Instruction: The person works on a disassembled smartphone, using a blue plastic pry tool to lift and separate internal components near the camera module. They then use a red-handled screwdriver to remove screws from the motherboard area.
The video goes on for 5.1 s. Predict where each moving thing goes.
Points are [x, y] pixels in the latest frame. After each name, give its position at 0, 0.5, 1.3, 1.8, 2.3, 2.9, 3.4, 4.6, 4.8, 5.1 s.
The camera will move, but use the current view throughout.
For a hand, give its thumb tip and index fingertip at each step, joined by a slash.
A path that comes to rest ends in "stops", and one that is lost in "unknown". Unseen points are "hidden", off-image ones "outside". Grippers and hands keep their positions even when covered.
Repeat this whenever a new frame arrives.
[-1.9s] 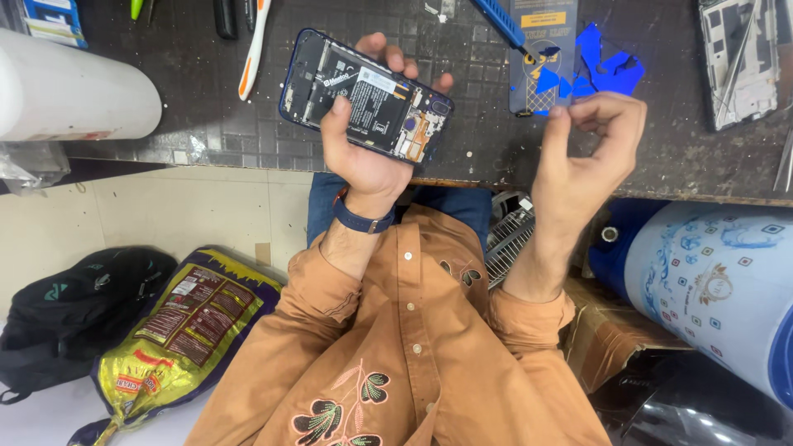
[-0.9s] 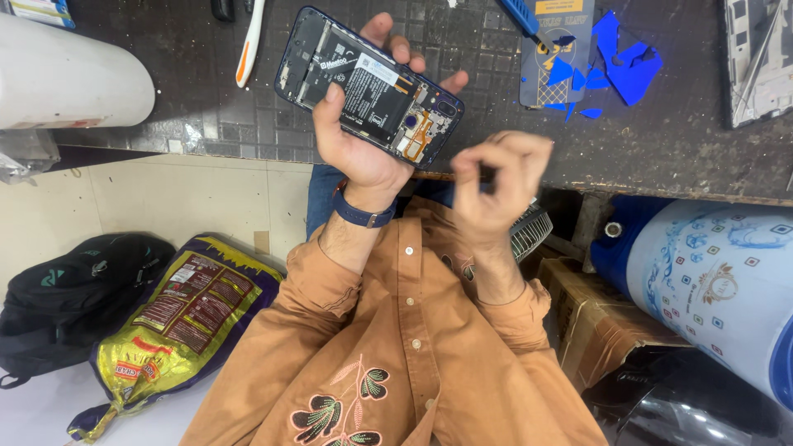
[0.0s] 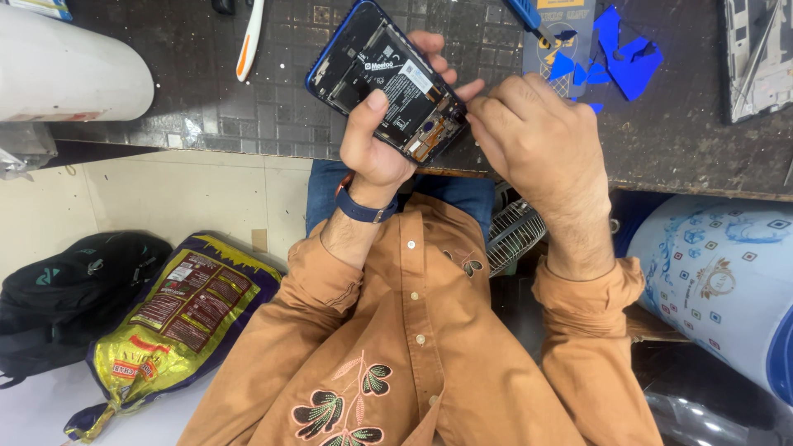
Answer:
opened blue smartphone: [387, 84] [384, 84] [388, 84] [390, 87] [408, 91] [400, 91] [380, 89] stops
left hand: [376, 99]/[419, 47] [371, 92]/[414, 44] [381, 96]/[420, 47] [383, 102]/[419, 43] [415, 124]/[443, 59] [392, 108]/[436, 64] [358, 88]/[410, 45] [359, 91]/[412, 49] [363, 96]/[413, 56] [372, 101]/[419, 53]
right hand: [470, 114]/[484, 113] [484, 105]/[491, 101] [473, 111]/[478, 105] [478, 82]/[479, 75] [457, 86]/[468, 93] [466, 85]/[472, 84] [538, 100]/[525, 104] [543, 77]/[547, 69] [481, 87]/[485, 76] [448, 86]/[451, 77]

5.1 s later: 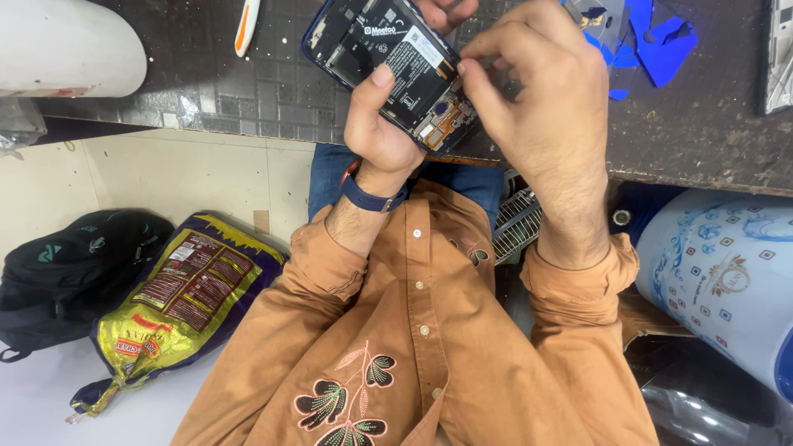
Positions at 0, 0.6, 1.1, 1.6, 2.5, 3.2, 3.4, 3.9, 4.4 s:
opened blue smartphone: [394, 71] [388, 68] [399, 70] [397, 69] [395, 66] [425, 71] [435, 71] stops
left hand: [385, 79]/[437, 28] [372, 70]/[423, 26] [380, 74]/[433, 26] [388, 77]/[438, 25] [370, 71]/[430, 29] [334, 50]/[459, 23] [355, 54]/[433, 31] [353, 51]/[459, 29] [360, 59]/[436, 31]
right hand: [468, 65]/[472, 54] [505, 58]/[517, 52] [509, 75]/[514, 66] [482, 76]/[494, 85] [543, 61]/[545, 61] [517, 24]/[519, 10] [488, 19]/[496, 1] outside [492, 20]/[499, 10]

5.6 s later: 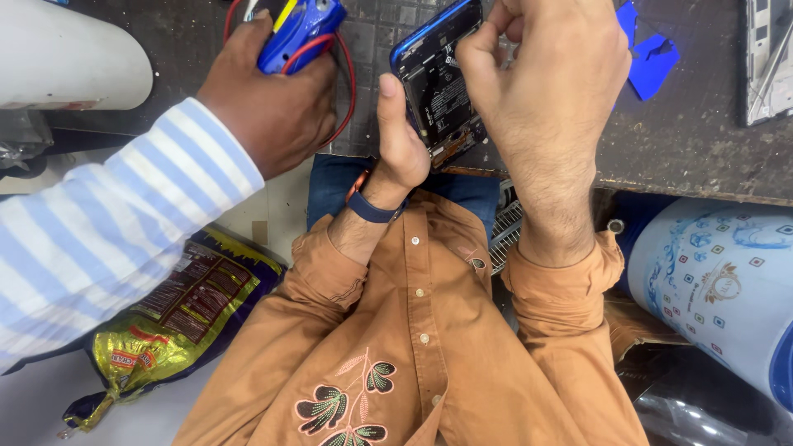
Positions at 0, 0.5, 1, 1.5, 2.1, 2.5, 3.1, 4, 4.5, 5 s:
opened blue smartphone: [444, 87] [442, 96] [457, 103] [459, 107] [460, 103] [462, 104] [462, 105] [467, 106] [465, 110] [453, 94]
left hand: [382, 79]/[440, 61] [371, 60]/[487, 59] [396, 53]/[495, 61] [411, 56]/[496, 66] [406, 54]/[497, 63] [409, 54]/[498, 64] [412, 53]/[498, 63] [420, 53]/[498, 89] [424, 55]/[500, 92] [390, 37]/[492, 61]
right hand: [501, 32]/[505, 28] [615, 29]/[593, 40] [536, 34]/[542, 11] [523, 35]/[539, 36] [544, 22]/[550, 13] [519, 23]/[527, 18] [526, 38]/[539, 35] [499, 51]/[503, 39] [484, 53]/[491, 41] [575, 31]/[566, 24]

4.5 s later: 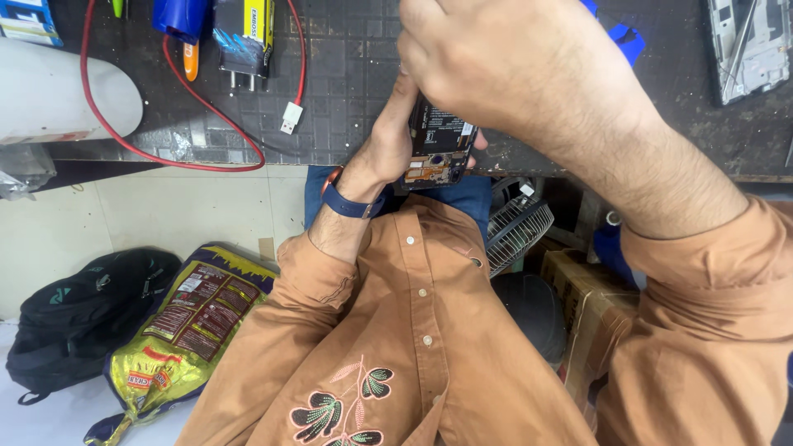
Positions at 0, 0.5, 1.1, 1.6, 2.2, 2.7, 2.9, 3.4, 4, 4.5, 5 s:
opened blue smartphone: [444, 111] [427, 98] [391, 95] [365, 99] [355, 91] [334, 91] [341, 87] [345, 85] [415, 65] [452, 74] [460, 80]
screen protector with black and yellow label: [525, 44] [525, 44] [525, 44] [598, 34] [616, 17] [661, 17] stops
pile of blue back cover shards: [623, 43] [623, 43] [623, 43] [607, 61] [619, 51] [628, 55] stops
blue-handled pry tool: outside outside outside outside [576, 2] hidden hidden hidden outside hidden hidden
left hand: [396, 62]/[478, 91] [360, 47]/[465, 60] [314, 52]/[426, 42] [285, 65]/[396, 49] [274, 73]/[373, 38] [252, 98]/[343, 45] [256, 95]/[348, 43] [265, 95]/[353, 34] [342, 72]/[400, 30] [358, 67]/[414, 43] [376, 204]/[286, 188]
right hand: [448, 55]/[453, 42] [540, 25]/[530, 19] [482, 117]/[499, 66] [493, 100]/[519, 37] [481, 85]/[505, 5] [439, 69]/[438, 0] [470, 50]/outside [502, 49]/[507, 16] [439, 141]/[489, 62] [483, 118]/[530, 59] [504, 102]/[550, 44]

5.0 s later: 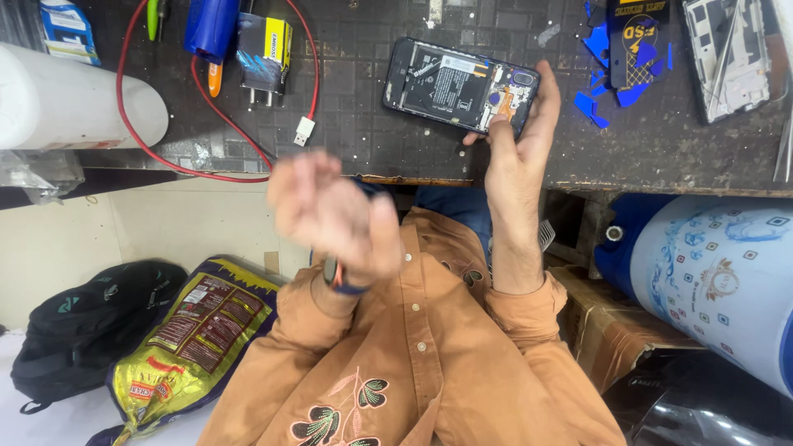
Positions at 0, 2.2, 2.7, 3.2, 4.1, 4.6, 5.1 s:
opened blue smartphone: [460, 89] [448, 111] stops

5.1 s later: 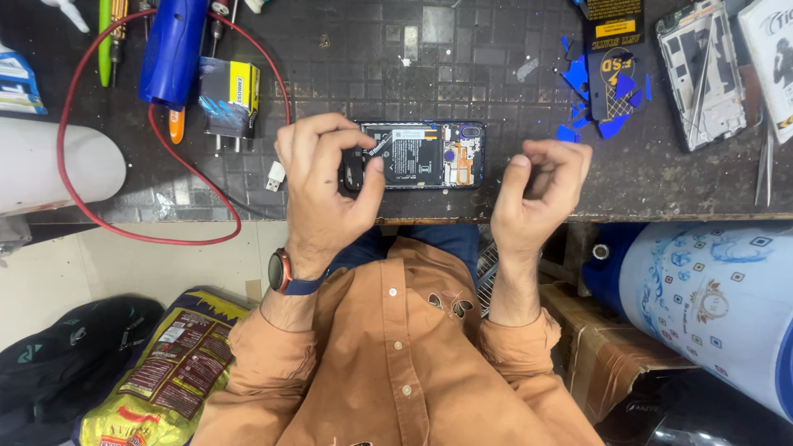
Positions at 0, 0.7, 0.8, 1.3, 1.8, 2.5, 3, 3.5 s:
left hand: [374, 162]/[366, 144] [418, 201]/[393, 120] [418, 202]/[393, 122] [420, 208]/[395, 128] stops
right hand: [522, 157]/[529, 150] [480, 149]/[483, 132] [470, 134]/[470, 125] [441, 106]/[436, 97] [440, 121]/[445, 111] [440, 120]/[454, 109] [459, 97]/[466, 90] [456, 207]/[468, 118]

